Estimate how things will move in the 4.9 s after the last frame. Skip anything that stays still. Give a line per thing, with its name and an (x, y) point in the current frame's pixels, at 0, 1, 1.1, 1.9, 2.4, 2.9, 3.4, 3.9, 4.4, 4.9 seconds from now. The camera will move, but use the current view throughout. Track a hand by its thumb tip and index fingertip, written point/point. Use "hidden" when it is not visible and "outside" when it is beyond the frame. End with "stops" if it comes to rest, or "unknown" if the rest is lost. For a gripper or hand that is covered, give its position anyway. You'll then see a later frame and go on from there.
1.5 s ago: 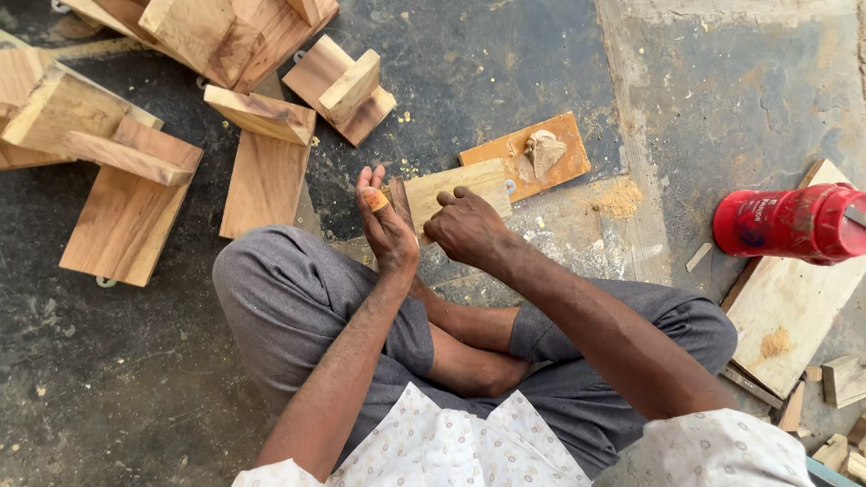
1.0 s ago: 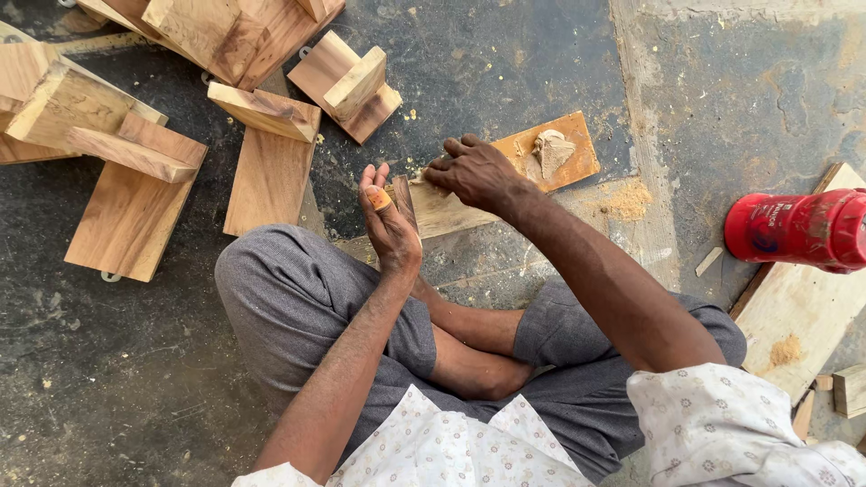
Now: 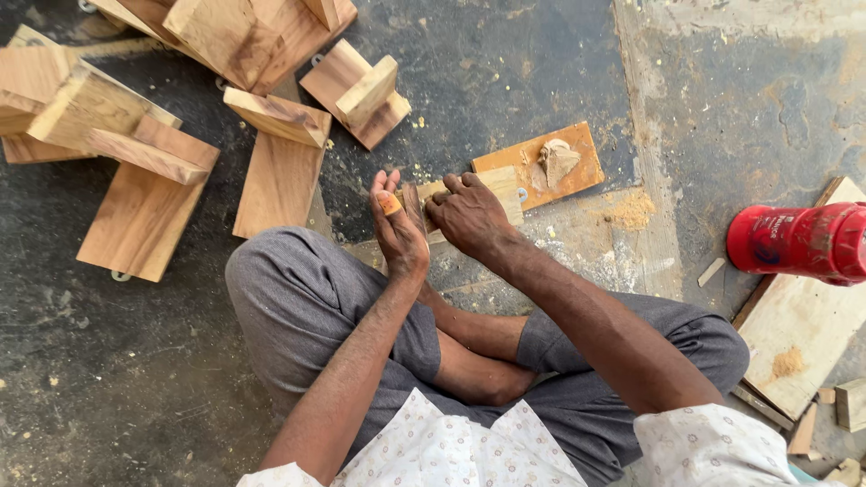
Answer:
small flat metal putty scraper: (430, 214) (429, 197) (427, 198) (536, 187) (487, 177) (493, 211) (512, 177) (499, 202) (511, 236) (526, 224)
left hand: (384, 199)/(382, 172) (385, 203)/(385, 176) (385, 205)/(384, 178) (391, 198)/(388, 173) (395, 186)/(389, 162) (401, 182)/(392, 158) stops
right hand: (440, 214)/(445, 207) (448, 212)/(451, 208) (444, 215)/(449, 209) (546, 190)/(525, 187) (493, 205)/(479, 201) (516, 206)/(500, 205) (543, 191)/(517, 182) (526, 206)/(506, 206) (538, 241)/(520, 214) (543, 227)/(515, 214)

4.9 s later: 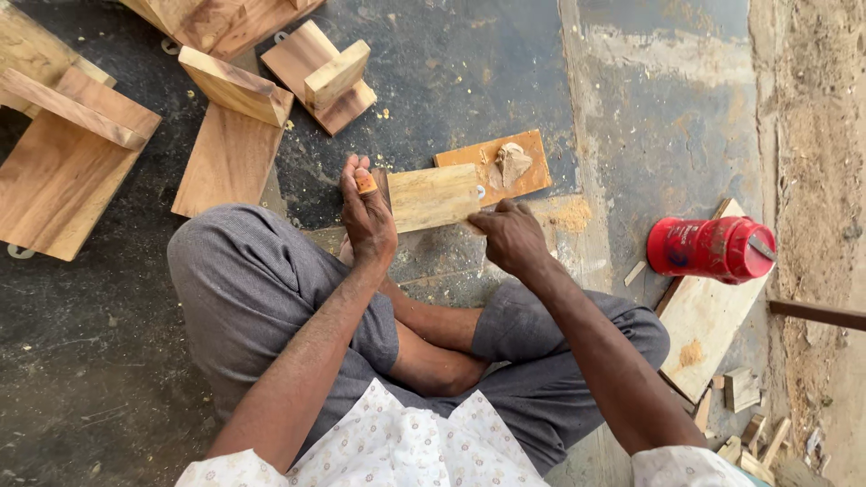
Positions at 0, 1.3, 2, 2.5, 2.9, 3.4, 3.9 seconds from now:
small flat metal putty scraper: (476, 225) (468, 229) (446, 221) (481, 204) (472, 213) (458, 224) (481, 227)
right hand: (491, 228)/(466, 215) (476, 241)/(461, 211) (454, 221)/(449, 221) (464, 212)/(459, 204) (465, 212)/(463, 208) (469, 228)/(450, 225) (488, 227)/(477, 232)

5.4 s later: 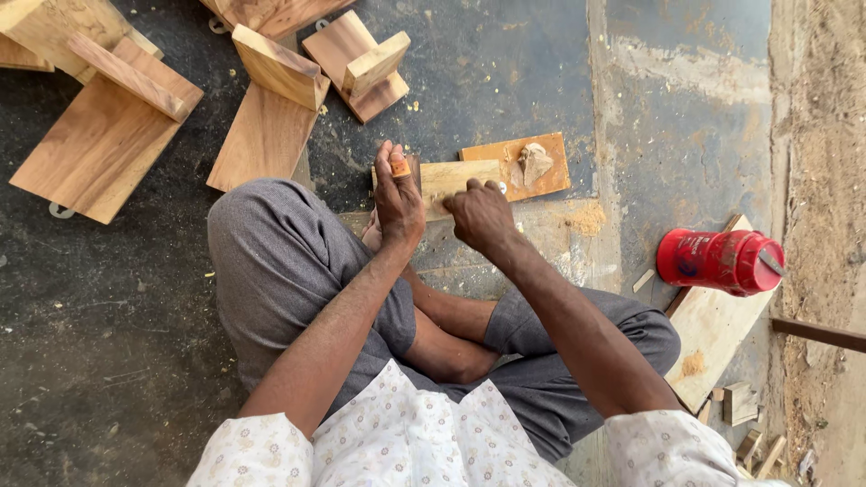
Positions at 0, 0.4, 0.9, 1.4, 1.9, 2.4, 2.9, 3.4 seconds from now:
small flat metal putty scraper: (445, 204) (436, 199) (441, 209) (422, 184) (448, 187) (472, 190) (455, 204) (444, 192)
left hand: (399, 144)/(387, 125) (397, 145)/(384, 125) (398, 143)/(385, 124) (394, 153)/(385, 134) (385, 168)/(376, 147) (381, 171)/(372, 149) (381, 173)/(373, 151) (390, 159)/(381, 140)
right hand: (471, 202)/(451, 202) (462, 196)/(441, 188) (464, 213)/(439, 211) (433, 203)/(439, 200) (528, 207)/(530, 202) (489, 200)/(473, 191) (472, 206)/(463, 208) (455, 214)/(445, 206)

